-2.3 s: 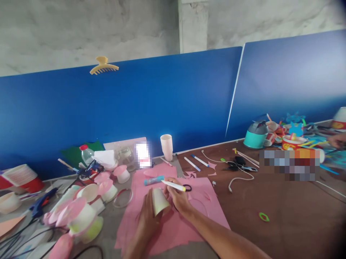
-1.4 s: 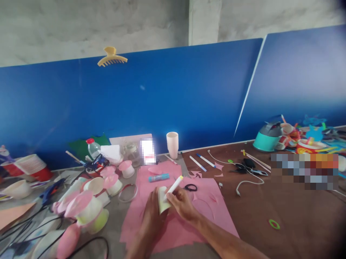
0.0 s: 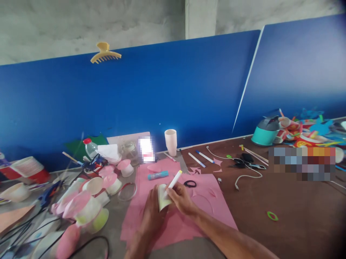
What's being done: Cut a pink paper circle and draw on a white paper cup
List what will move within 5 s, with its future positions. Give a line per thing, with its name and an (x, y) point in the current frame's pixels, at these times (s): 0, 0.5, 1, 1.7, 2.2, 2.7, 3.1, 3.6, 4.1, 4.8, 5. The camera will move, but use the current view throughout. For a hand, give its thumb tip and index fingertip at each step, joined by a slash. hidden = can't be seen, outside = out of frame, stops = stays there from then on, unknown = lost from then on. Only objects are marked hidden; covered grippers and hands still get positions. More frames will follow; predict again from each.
white paper cup with yellow coloring: (163, 197) (163, 197) (163, 197) (163, 198) (162, 197) (163, 198) (164, 199) (166, 200) (165, 202) (161, 196) (157, 193)
white marker with yellow end: (174, 182) (173, 183) (172, 183) (174, 181) (173, 182) (173, 182) (173, 181) (175, 180) (175, 181) (183, 183) (177, 191)
right hand: (164, 188)/(167, 194) (164, 189)/(166, 195) (163, 190)/(166, 196) (165, 185)/(167, 192) (164, 185)/(166, 192) (164, 186)/(167, 192) (165, 185)/(168, 192) (167, 182)/(169, 189) (166, 183)/(168, 190) (173, 179)/(172, 181) (170, 188)/(167, 182)

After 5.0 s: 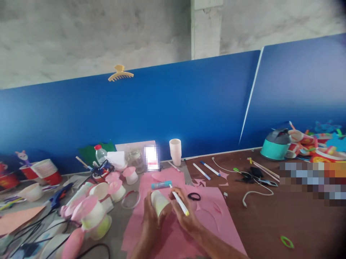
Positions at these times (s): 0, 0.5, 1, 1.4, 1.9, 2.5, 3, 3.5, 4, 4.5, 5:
white paper cup with yellow coloring: (160, 203) (164, 204) (163, 204) (165, 206) (167, 208) stops
white marker with yellow end: (180, 202) (177, 211) (180, 203) (182, 197) (177, 194) stops
left hand: (162, 206)/(151, 192) (168, 211)/(154, 193) (168, 209)/(157, 193) (170, 210)/(156, 192) (172, 214)/(161, 194) (172, 214)/(162, 195) (173, 216)/(158, 195) stops
right hand: (173, 199)/(170, 192) (170, 208)/(164, 201) unknown

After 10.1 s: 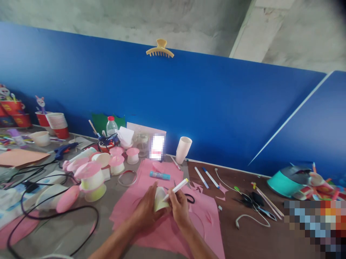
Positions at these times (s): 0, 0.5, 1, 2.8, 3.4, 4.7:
white paper cup with yellow coloring: (161, 199) (161, 199) (161, 198) (159, 194) stops
white marker with yellow end: (177, 188) (177, 188) (185, 190) (168, 200) (183, 192) (173, 197)
right hand: (168, 188)/(170, 198) (169, 188)/(171, 199) (178, 184)/(174, 189) (163, 200)/(159, 188) (175, 192)/(175, 180) (167, 191)/(161, 196)

